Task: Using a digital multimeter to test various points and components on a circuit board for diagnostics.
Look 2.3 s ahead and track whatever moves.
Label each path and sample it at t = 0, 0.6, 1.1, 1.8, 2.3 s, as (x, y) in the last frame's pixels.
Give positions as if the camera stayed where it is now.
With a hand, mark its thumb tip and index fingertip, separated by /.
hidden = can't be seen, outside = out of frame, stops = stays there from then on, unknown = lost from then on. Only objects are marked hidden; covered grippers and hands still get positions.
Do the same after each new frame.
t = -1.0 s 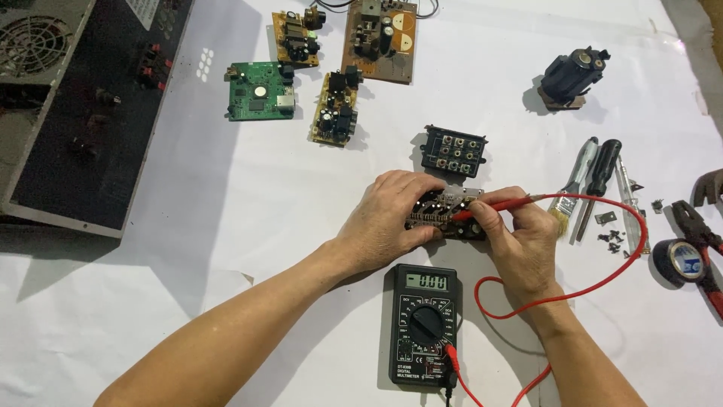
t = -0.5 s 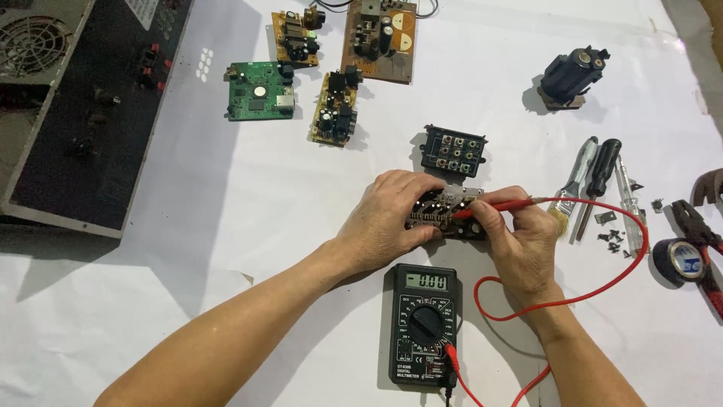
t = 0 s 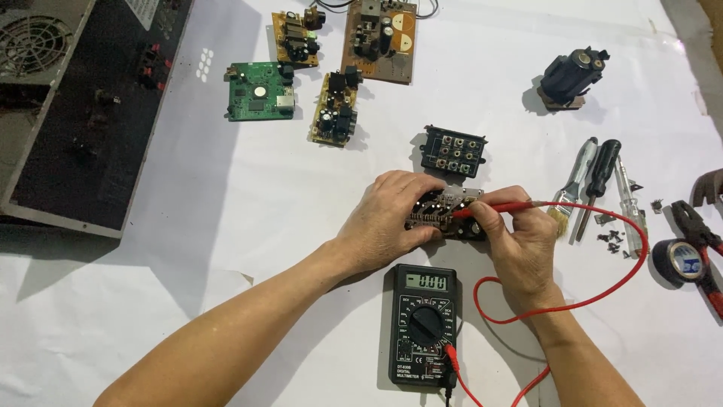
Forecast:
left hand: (437, 231)/(442, 184) (439, 231)/(443, 185) (443, 232)/(444, 184) (414, 188)/(413, 181) (416, 195)/(417, 188)

